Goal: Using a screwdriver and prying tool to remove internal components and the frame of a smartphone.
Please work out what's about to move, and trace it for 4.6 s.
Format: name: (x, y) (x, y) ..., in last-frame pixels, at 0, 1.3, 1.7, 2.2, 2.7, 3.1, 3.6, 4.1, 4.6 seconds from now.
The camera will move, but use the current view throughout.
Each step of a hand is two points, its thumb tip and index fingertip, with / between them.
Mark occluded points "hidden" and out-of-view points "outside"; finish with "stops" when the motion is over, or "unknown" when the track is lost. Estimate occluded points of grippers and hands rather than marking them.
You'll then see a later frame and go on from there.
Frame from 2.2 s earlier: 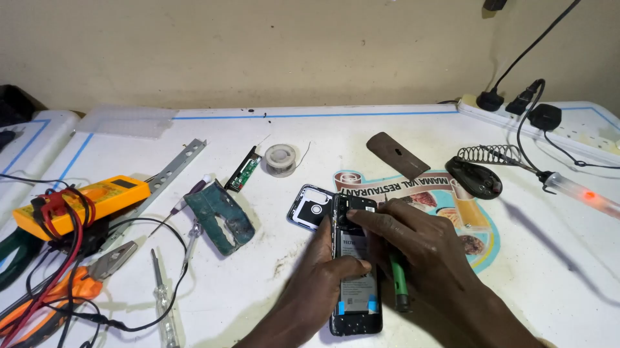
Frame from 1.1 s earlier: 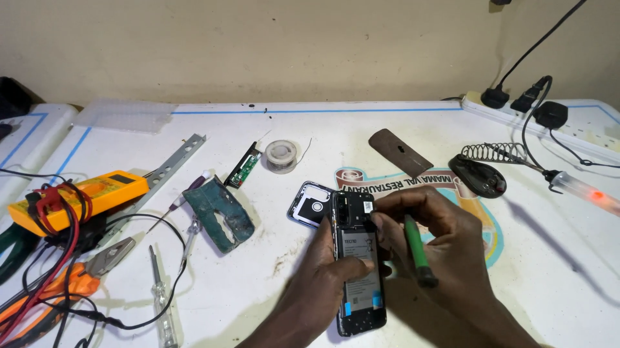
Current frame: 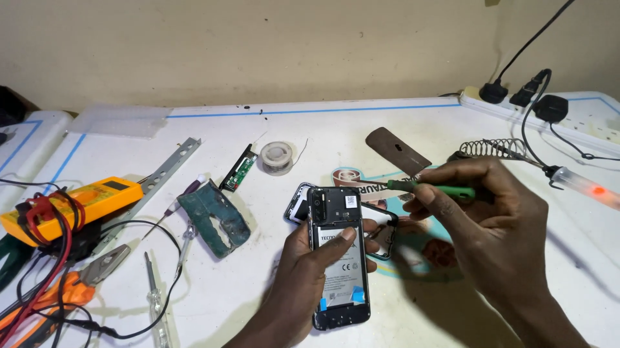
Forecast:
black smartphone with exposed battery: (338, 256) (333, 255) (331, 252) (332, 253) (333, 254) (334, 254) (330, 252) (325, 244) (334, 214)
green-handled screwdriver: (415, 188) (383, 181) (370, 175) (380, 177) (379, 175) (387, 170) (399, 170) (386, 154) (402, 143)
left hand: (353, 232)/(360, 214) (341, 248)/(347, 222) (338, 249)/(341, 216) (342, 248)/(342, 213) (342, 247)/(342, 212) (343, 249)/(345, 214) (339, 247)/(347, 215) (321, 222)/(349, 217) (346, 212)/(347, 207)
right hand: (420, 193)/(429, 179) (371, 169)/(384, 190) (363, 192)/(357, 174) (366, 169)/(369, 184) (364, 172)/(374, 181) (377, 179)/(359, 166) (388, 181)/(388, 176) (388, 147)/(370, 156) (407, 130)/(398, 146)

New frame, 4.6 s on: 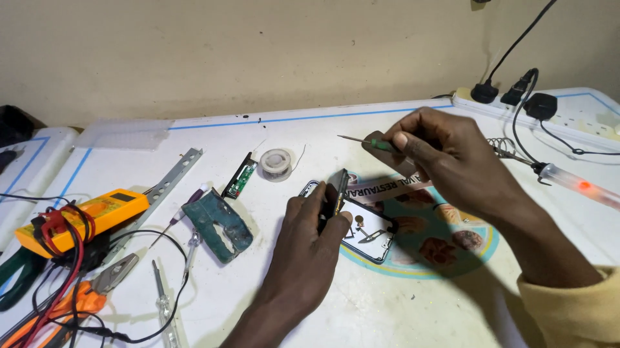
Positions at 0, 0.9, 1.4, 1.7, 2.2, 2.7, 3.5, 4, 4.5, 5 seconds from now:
black smartphone with exposed battery: (331, 217) (321, 248) (323, 249) (324, 249) (331, 253) (329, 257) (330, 257) (332, 259) (313, 245) (307, 239)
green-handled screwdriver: (392, 148) (394, 164) (401, 182) (401, 181) (392, 186) (392, 186) (391, 187) (393, 189) (400, 187) (407, 178)
left hand: (343, 215)/(344, 210) (341, 230)/(359, 214) (342, 229)/(356, 213) (342, 229)/(358, 215) (351, 252)/(357, 224) (344, 240)/(352, 234) (346, 246)/(349, 236) (346, 248)/(351, 234) (308, 227)/(325, 196) (305, 224)/(319, 188)
right hand: (396, 135)/(390, 150) (397, 171)/(399, 154) (396, 174)/(399, 178) (395, 177)/(399, 177) (400, 198)/(385, 189) (392, 199)/(387, 183) (394, 187)/(390, 186) (396, 181)/(397, 196) (404, 189)/(403, 182) (414, 178)/(416, 176)

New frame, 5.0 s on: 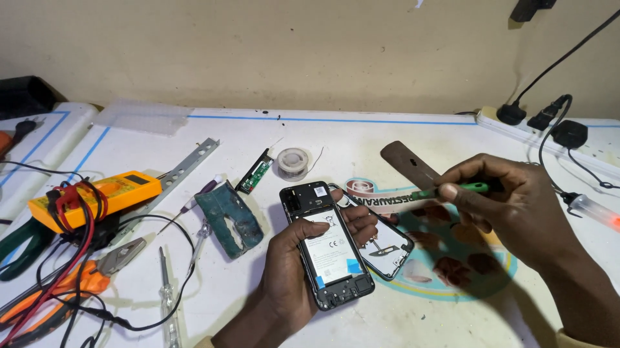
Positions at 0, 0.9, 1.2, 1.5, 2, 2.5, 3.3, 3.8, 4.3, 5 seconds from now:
black smartphone with exposed battery: (325, 246) (343, 255) (345, 257) (348, 263) (345, 265) (344, 261) (341, 260) (321, 245) (327, 243) (335, 246)
green-handled screwdriver: (434, 193) (436, 196) (431, 199) (425, 197) (417, 198) (413, 199) (418, 198) (420, 207) (437, 184) (429, 193)
left hand: (326, 230)/(341, 193) (358, 247)/(390, 212) (362, 249)/(388, 215) (369, 252)/(381, 229) (343, 224)/(372, 242) (345, 218)/(370, 242) (339, 219)/(369, 240) (302, 198)/(358, 197) (315, 196)/(360, 188) (329, 203)/(375, 196)
right hand: (442, 194)/(444, 193) (435, 192)/(442, 190) (430, 195)/(436, 194) (418, 205)/(422, 196) (416, 207)/(414, 191) (419, 206)/(415, 197) (418, 205)/(421, 198) (421, 206)/(425, 206) (438, 180)/(441, 183) (428, 189)/(429, 189)

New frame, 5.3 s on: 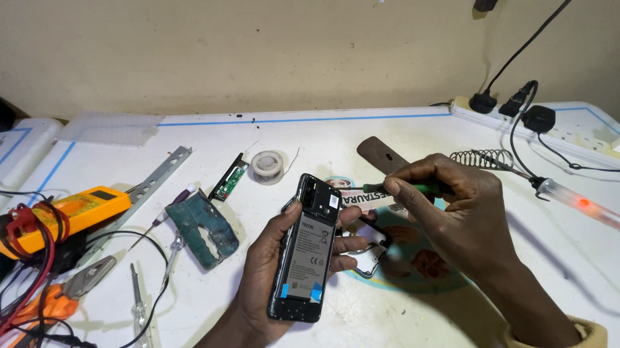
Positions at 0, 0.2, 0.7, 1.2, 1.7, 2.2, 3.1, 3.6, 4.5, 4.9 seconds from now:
black smartphone with exposed battery: (307, 248) (306, 249) (315, 251) (318, 254) (318, 254) (317, 255) (313, 253) (309, 250) (317, 253) (323, 255)
left hand: (295, 205)/(344, 194) (295, 204)/(343, 195) (310, 208)/(350, 203) (317, 213)/(347, 209) (316, 211)/(346, 211) (314, 212)/(344, 206) (311, 211)/(339, 206) (303, 206)/(338, 196) (314, 211)/(342, 202) (323, 213)/(339, 200)
right hand: (390, 186)/(392, 184) (389, 186)/(393, 184) (384, 190)/(386, 188) (397, 193)/(398, 183) (399, 182)/(400, 191) (390, 204)/(397, 177) (397, 205)/(404, 190) (393, 187)/(393, 185) (394, 197)/(387, 194) (391, 203)/(388, 182)

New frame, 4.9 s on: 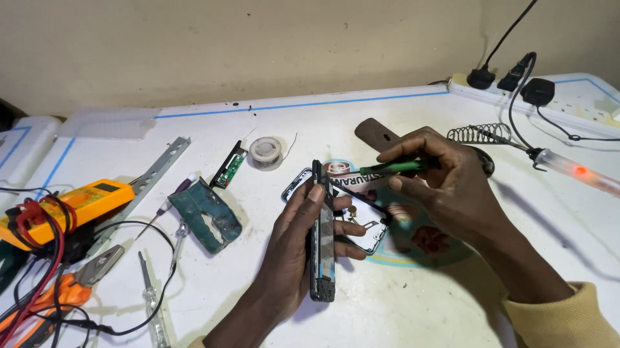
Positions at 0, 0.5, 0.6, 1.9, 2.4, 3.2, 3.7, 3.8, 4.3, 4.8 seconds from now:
black smartphone with exposed battery: (323, 233) (323, 232) (324, 234) (319, 231) (329, 243) (318, 240) (310, 237) (310, 239) (312, 243) (313, 244)
green-handled screwdriver: (385, 169) (387, 170) (387, 172) (399, 138) (411, 172) (396, 153) (393, 138) (388, 144) (367, 200) (365, 199)
left hand: (321, 192)/(337, 180) (322, 192)/(336, 178) (323, 193)/(337, 177) (316, 192)/(360, 199) (341, 207)/(366, 219) (322, 197)/(363, 208) (302, 197)/(346, 196) (312, 206)/(333, 174) (332, 224)/(323, 159) (331, 222)/(323, 160)
right hand: (389, 180)/(384, 160) (387, 174)/(388, 167) (385, 182)/(388, 166) (381, 163)/(395, 172) (364, 188)/(405, 194) (365, 193)/(365, 191) (392, 150)/(376, 164) (395, 156)/(369, 150) (370, 194)/(368, 194) (364, 196)/(363, 194)

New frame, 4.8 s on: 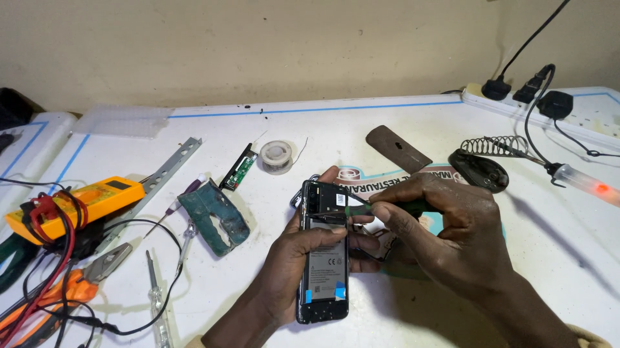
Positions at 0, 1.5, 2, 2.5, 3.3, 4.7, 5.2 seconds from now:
black smartphone with exposed battery: (324, 251) (331, 256) (333, 256) (316, 245) (317, 238) (338, 264) (340, 266)
green-handled screwdriver: (380, 209) (392, 204) (391, 202) (408, 186) (424, 166) (402, 186) (407, 182)
left hand: (344, 230)/(336, 167) (352, 239)/(358, 215) (353, 238)/(359, 227) (322, 222)/(360, 203) (324, 218)/(361, 189) (356, 253)/(355, 183) (359, 251)/(371, 229)
right hand: (379, 205)/(378, 203) (401, 193)/(400, 203) (390, 203)/(395, 200) (408, 187)/(415, 184) (413, 169)/(427, 163) (400, 192)/(401, 183) (401, 198)/(398, 181)

